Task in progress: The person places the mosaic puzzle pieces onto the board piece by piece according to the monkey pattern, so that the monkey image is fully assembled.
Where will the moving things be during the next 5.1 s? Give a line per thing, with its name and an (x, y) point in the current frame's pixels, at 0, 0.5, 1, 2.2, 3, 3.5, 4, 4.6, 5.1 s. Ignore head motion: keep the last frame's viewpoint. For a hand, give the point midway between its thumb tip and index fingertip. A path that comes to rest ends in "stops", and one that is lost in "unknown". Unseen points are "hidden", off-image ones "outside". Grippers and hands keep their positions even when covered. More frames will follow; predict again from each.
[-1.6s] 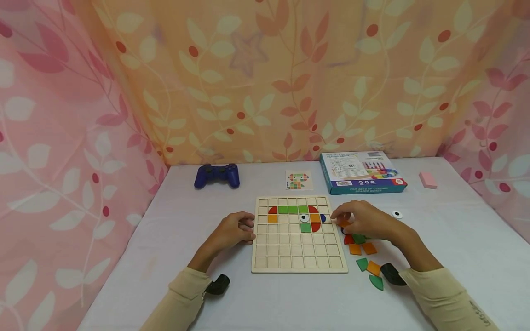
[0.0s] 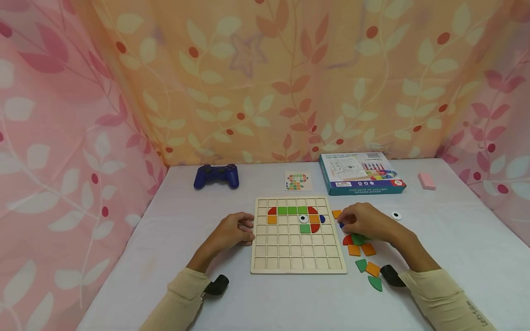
blue semicircle tile: (341, 225) (341, 226) (341, 227) (300, 218) (266, 218) stops
right hand: (339, 231) (340, 230) (340, 232) (299, 221) (266, 221) (262, 222) (261, 222) (291, 216) (333, 213)

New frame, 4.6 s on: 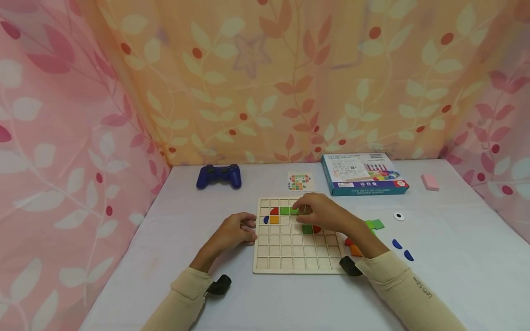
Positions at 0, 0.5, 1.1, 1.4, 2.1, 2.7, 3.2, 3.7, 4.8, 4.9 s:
round white eye tile: (398, 217) (398, 217) (398, 217) (398, 217) (399, 216) (396, 215) (375, 212) (344, 216) (291, 216) (288, 218)
right hand: (293, 217) (335, 214) (377, 212) (393, 213) (398, 218) (397, 219) (373, 217) (343, 220) (290, 220) (286, 221)

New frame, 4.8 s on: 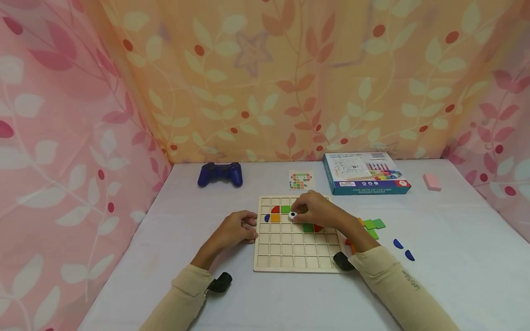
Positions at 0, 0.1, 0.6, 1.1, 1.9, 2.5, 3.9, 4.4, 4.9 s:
red quarter-circle tile: (347, 243) (347, 243) (347, 243) (347, 243) (347, 243) (347, 243) (347, 243) (349, 236) (350, 231)
right hand: (291, 218) (287, 220) (283, 221) (275, 221) (264, 224) (282, 220) (345, 233) stops

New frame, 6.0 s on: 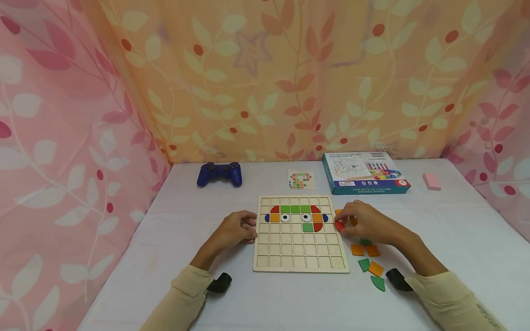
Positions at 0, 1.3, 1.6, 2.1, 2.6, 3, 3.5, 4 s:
red quarter-circle tile: (340, 226) (284, 225) (279, 225) stops
right hand: (336, 230) (280, 230) (276, 229) (272, 230) (272, 229) (272, 229) (272, 230) (289, 224)

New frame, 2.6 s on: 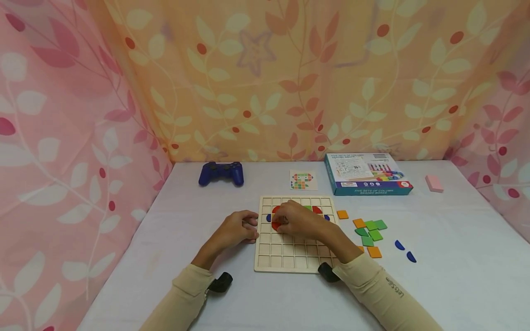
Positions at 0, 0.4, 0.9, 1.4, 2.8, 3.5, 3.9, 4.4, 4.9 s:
light green square tile: (371, 225) (371, 225) (371, 225) (371, 225) (371, 225) (370, 223) (366, 219) (345, 223) (318, 224)
right hand: (274, 229) (273, 230) (274, 230) (290, 224) (368, 225) (369, 227) (364, 223) (341, 224) (316, 227)

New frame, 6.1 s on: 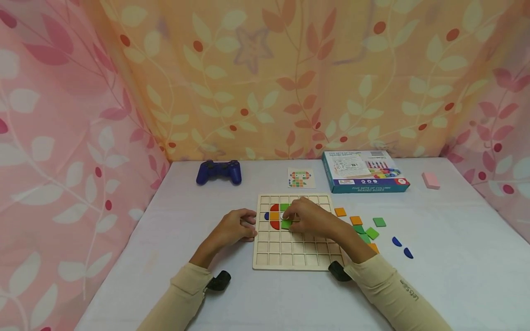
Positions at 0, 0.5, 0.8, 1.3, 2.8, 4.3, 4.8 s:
orange square tile: (340, 211) (340, 211) (340, 211) (340, 211) (339, 209) (288, 233) (286, 235)
right hand: (284, 226) (284, 226) (294, 217) (324, 206) (336, 211) (283, 236) (282, 237)

